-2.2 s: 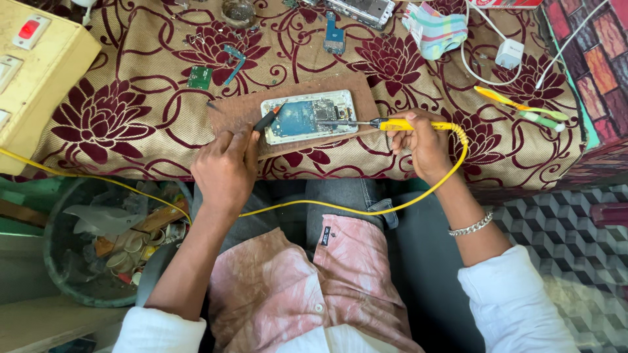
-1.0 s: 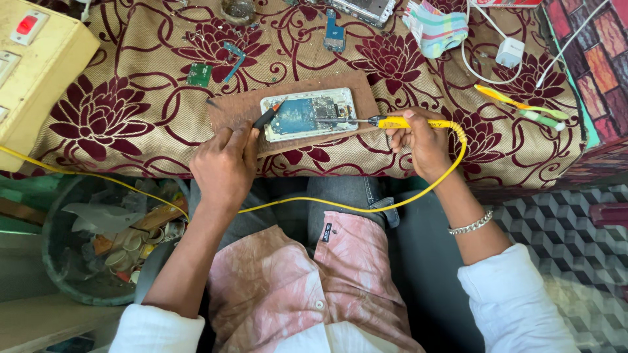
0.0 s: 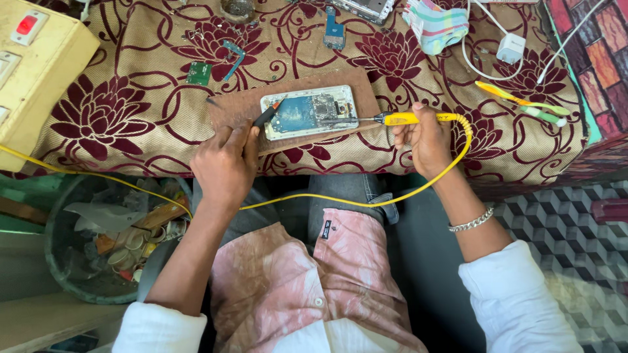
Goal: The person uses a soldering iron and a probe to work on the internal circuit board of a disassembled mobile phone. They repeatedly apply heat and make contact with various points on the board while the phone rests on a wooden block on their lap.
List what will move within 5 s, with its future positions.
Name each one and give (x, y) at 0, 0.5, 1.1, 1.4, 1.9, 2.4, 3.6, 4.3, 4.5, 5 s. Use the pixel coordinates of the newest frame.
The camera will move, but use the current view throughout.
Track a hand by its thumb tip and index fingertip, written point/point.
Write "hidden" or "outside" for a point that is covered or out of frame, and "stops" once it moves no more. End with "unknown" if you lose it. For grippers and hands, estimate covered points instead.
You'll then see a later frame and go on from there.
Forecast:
right hand: (420, 104)/(406, 118) (416, 105)/(402, 120) (417, 101)/(403, 114) (416, 99)/(395, 116) stops

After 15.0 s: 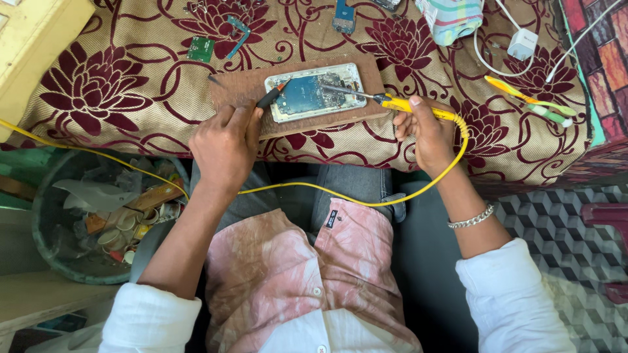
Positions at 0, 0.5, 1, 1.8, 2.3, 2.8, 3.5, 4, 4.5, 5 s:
yellow soldering iron: (397, 104) (396, 103) (388, 103) (393, 105) (394, 107) (401, 106) (399, 107) (399, 107) (382, 116) (372, 116)
black and orange screwdriver probe: (266, 100) (266, 99) (265, 99) (263, 123) (259, 118) (256, 107) (248, 105) (250, 106) (236, 104) (243, 102)
left hand: (259, 111)/(250, 104) (260, 112)/(251, 104) (259, 111)/(250, 104) (276, 120)/(268, 107) (268, 111)/(256, 93) (252, 108)/(245, 99) (239, 102)/(237, 100) (241, 102)/(237, 101) (222, 97)/(223, 95) (230, 97)/(228, 93)
right hand: (417, 98)/(406, 109) (411, 95)/(395, 96) (397, 96)/(386, 96) (404, 98)/(391, 100) (405, 99)/(393, 101) (415, 100)/(401, 103) (414, 101)/(400, 105) (415, 100)/(400, 105) (401, 109)/(384, 107) (388, 108)/(374, 108)

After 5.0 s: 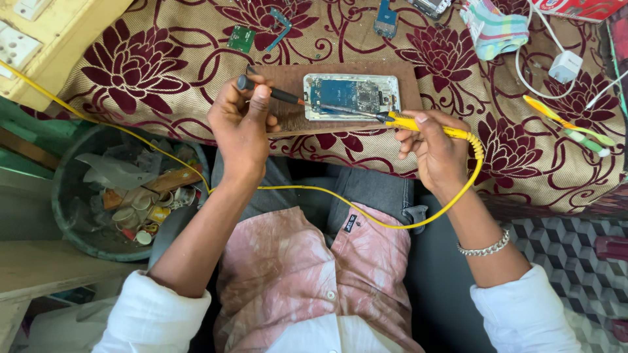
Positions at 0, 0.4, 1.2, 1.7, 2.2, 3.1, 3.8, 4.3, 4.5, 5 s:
left hand: (264, 87)/(263, 83) (266, 88)/(264, 85) (272, 90)/(268, 86) stops

